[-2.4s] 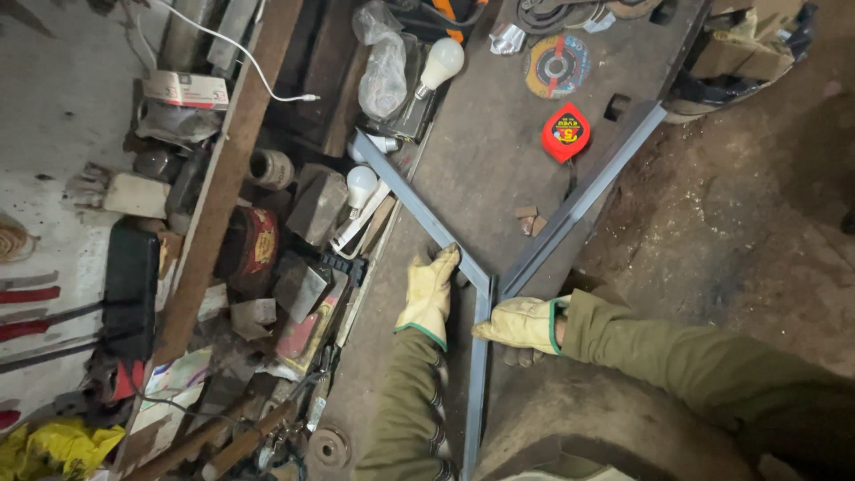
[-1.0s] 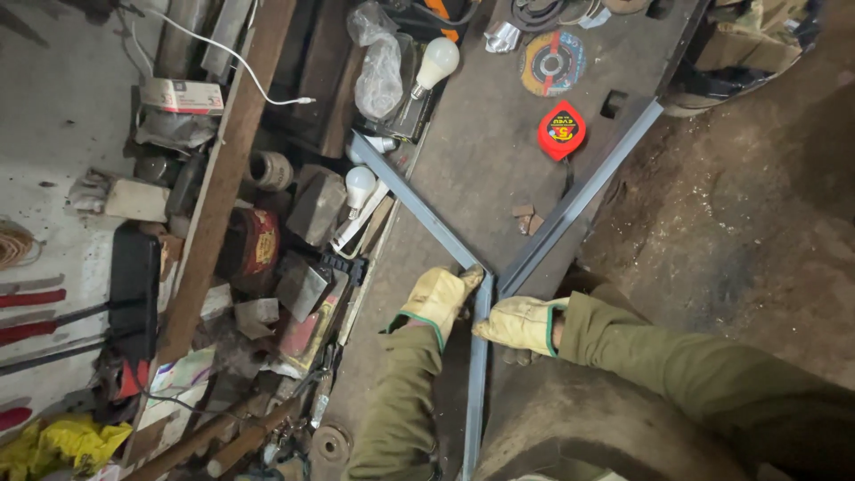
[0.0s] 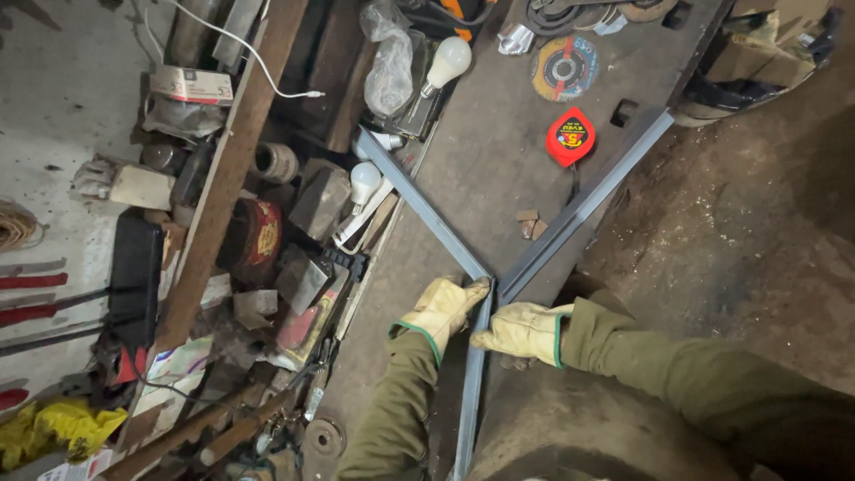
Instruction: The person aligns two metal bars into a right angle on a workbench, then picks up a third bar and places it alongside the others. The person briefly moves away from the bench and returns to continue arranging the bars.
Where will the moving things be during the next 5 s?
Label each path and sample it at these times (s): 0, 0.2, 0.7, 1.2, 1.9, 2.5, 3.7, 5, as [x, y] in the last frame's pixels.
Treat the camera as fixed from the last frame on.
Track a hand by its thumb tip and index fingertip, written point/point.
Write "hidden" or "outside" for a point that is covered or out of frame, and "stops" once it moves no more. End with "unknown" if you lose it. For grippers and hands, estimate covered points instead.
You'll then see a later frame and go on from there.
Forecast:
grey mitred angle bar: [422, 206] [418, 209] [419, 211] [418, 211] [412, 236] [412, 232] [442, 221] [492, 199]
grey mitred angle bar: [473, 381] [470, 383] [468, 388] [470, 390] [467, 404] [476, 401] [487, 358] outside
left hand: [487, 280]/[468, 291] [482, 287]/[464, 291] [478, 290]/[463, 288] [477, 297]/[474, 292] [458, 339]/[464, 325] [471, 351]/[477, 336] [507, 379]/[494, 334] [526, 385]/[512, 352]
right hand: [478, 341]/[503, 349] [478, 350]/[515, 349] [472, 353]/[506, 356] [476, 356]/[489, 351] [464, 289]/[416, 291] [461, 302]/[441, 301] [466, 298]/[465, 284] [511, 311]/[515, 302]

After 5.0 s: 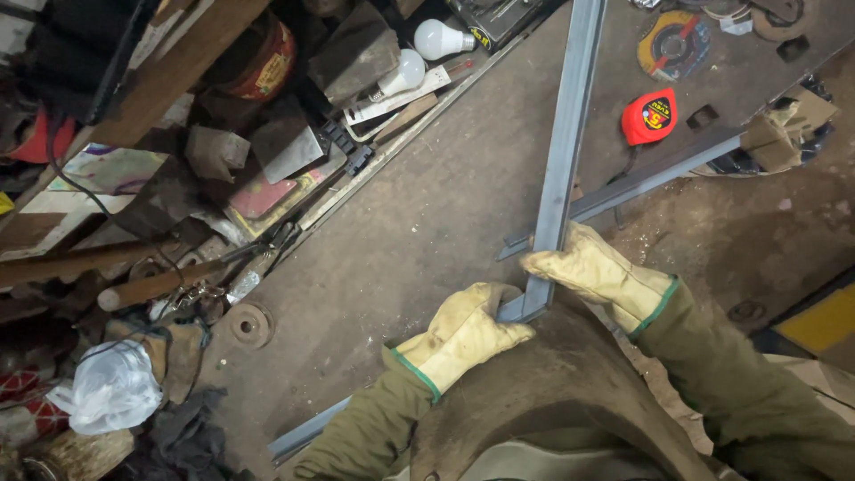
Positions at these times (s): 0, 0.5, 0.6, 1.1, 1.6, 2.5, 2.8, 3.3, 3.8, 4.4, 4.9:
grey mitred angle bar: [334, 416] [337, 416] [336, 415] [336, 418] [337, 419] [335, 417] [336, 418] [337, 415] [337, 415] [505, 308] [503, 308]
left hand: [529, 334]/[518, 299] [531, 332]/[516, 297] [529, 334]/[514, 296] [529, 336]/[518, 299] [529, 337]/[515, 296] [530, 338]/[515, 296] [529, 338]/[515, 298] [530, 336]/[513, 295] [529, 335]/[512, 295] [520, 327]/[502, 289] [517, 328]/[507, 298]

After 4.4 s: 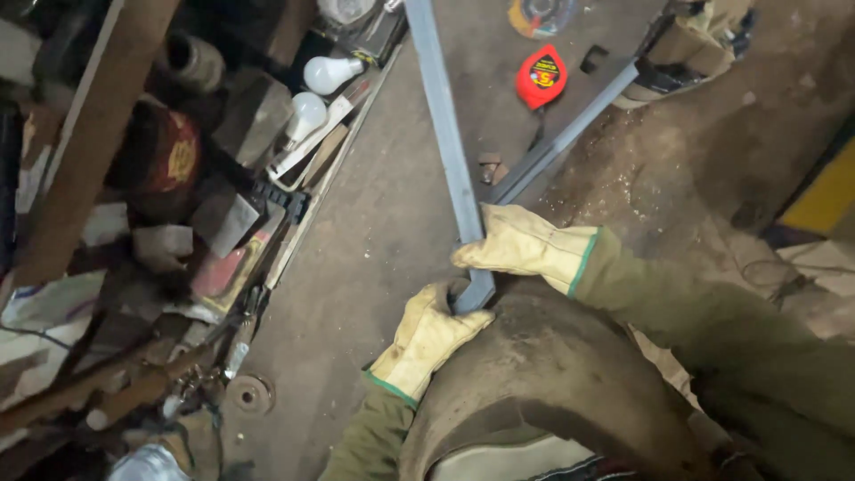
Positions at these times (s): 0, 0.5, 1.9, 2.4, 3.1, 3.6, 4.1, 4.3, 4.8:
grey mitred angle bar: [446, 131] [450, 132] [449, 135] [450, 136] [450, 137] [449, 137] [448, 136] [447, 135] [425, 136]
grey mitred angle bar: [466, 302] [467, 302] [468, 300] [468, 300] [467, 299] [467, 299] [466, 298] [466, 297] [439, 285]
left hand: [485, 316]/[460, 284] [484, 318]/[470, 291] [487, 316]/[461, 282] [487, 315]/[463, 283] [489, 317]/[465, 285] [488, 316]/[463, 284] [487, 313]/[462, 281] [485, 313]/[461, 283] [460, 300]/[439, 278]
right hand: [461, 256]/[471, 233] [462, 258]/[473, 234] [460, 256]/[470, 228] [459, 257]/[471, 225] [460, 258]/[470, 226] [460, 255]/[471, 225] [460, 255]/[470, 227] [458, 256]/[469, 225] [431, 242]/[458, 235]

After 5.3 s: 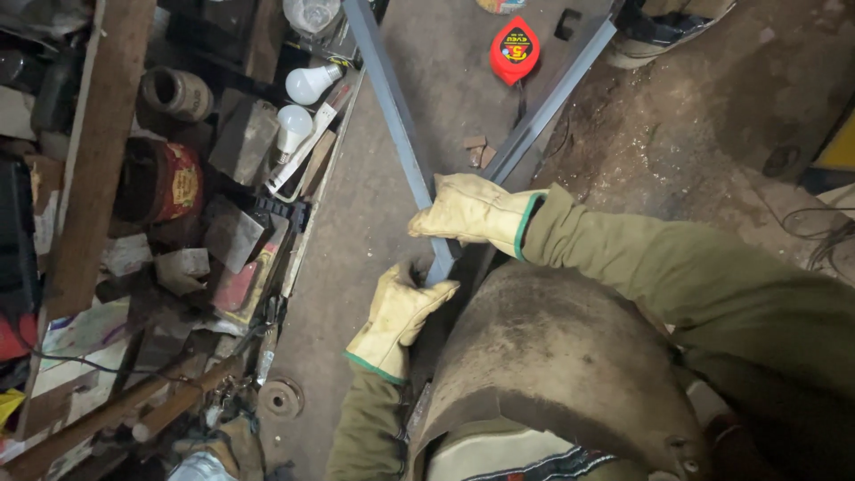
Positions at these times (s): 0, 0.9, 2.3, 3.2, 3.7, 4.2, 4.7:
grey mitred angle bar: [397, 123] [446, 138] [453, 132] [441, 163] [423, 146] [437, 149] [443, 146]
grey mitred angle bar: [437, 274] [472, 289] [472, 288] [445, 304] [444, 314] [447, 312] [451, 311]
left hand: [456, 287]/[429, 263] [492, 304]/[474, 278] [492, 303]/[479, 276] [452, 304]/[446, 291] [476, 322]/[449, 293] [472, 327]/[457, 296] [481, 324]/[450, 299]
right hand: [414, 230]/[446, 213] [454, 243]/[462, 230] [454, 235]/[454, 225] [433, 270]/[423, 259] [424, 286]/[417, 274] [425, 273]/[438, 219] [433, 272]/[445, 218]

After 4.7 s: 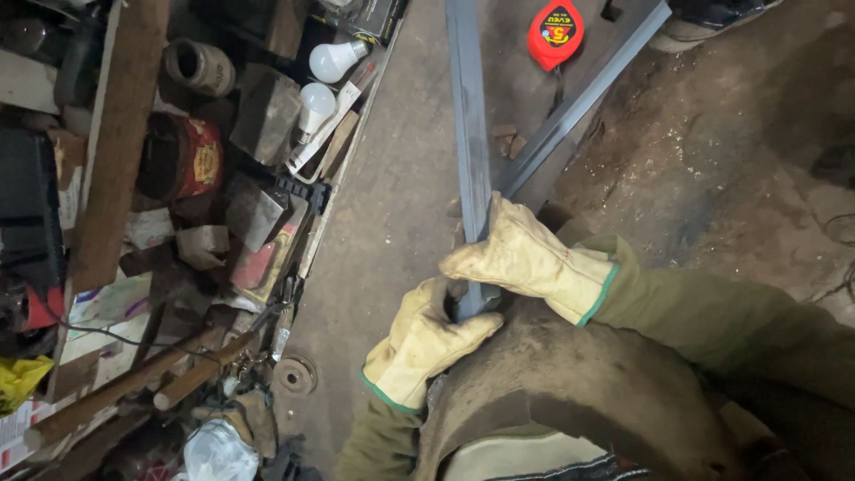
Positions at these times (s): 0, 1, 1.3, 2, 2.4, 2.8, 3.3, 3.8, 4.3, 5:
grey mitred angle bar: [472, 136] [478, 136] [477, 136] [479, 124] [448, 125] [432, 93] [432, 90] [428, 101] stops
grey mitred angle bar: [469, 309] [347, 426] [334, 439] [473, 287] [449, 262] [440, 234] [374, 366] [380, 355] [383, 361] [386, 352]
grey mitred angle bar: [578, 110] [578, 110] [578, 110] [578, 110] [578, 110] [578, 110] [578, 110] [578, 110] [570, 116] [598, 166]
left hand: [499, 325]/[468, 295] [495, 328]/[482, 300] [494, 328]/[485, 289] [495, 311]/[477, 274] [468, 283]/[443, 250] [455, 243]/[422, 237] [452, 242]/[425, 236] [456, 250]/[430, 246] [463, 256]/[441, 257] [460, 258]/[438, 253]
right hand: [453, 268]/[468, 211] [474, 263]/[470, 219] [468, 261]/[465, 220] [463, 239]/[465, 197] [434, 213]/[439, 188] [400, 181]/[413, 179] [416, 166]/[444, 165] [583, 139]/[626, 128] [599, 43]/[630, 37] [638, 108]/[643, 116]

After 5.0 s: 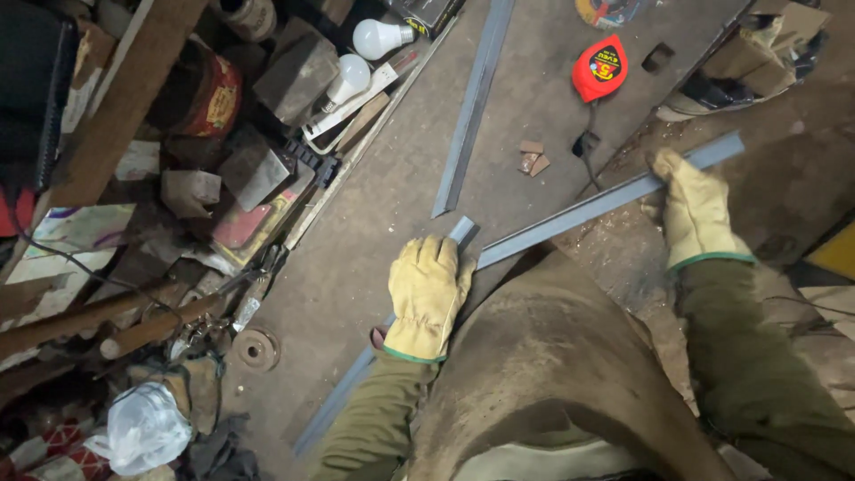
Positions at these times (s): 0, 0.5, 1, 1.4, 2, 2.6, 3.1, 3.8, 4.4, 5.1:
grey mitred angle bar: [609, 200] [613, 211] [611, 219] [610, 224] [616, 229] stops
left hand: [473, 258]/[453, 248] [481, 266]/[455, 247] [484, 257]/[462, 249] [485, 258]/[466, 246] [484, 256]/[465, 248] [481, 246]/[463, 251] [481, 251]/[465, 252] [479, 250]/[465, 257] [479, 253]/[469, 255] [479, 253]/[468, 250]
right hand: [660, 155]/[660, 164] [685, 171]/[671, 182] [654, 207]/[652, 221] [633, 216]/[614, 216] [635, 222]/[617, 218] [640, 226]/[619, 217] [632, 227]/[614, 222] [633, 226]/[617, 222] [632, 229]/[616, 224] [625, 224]/[612, 230]

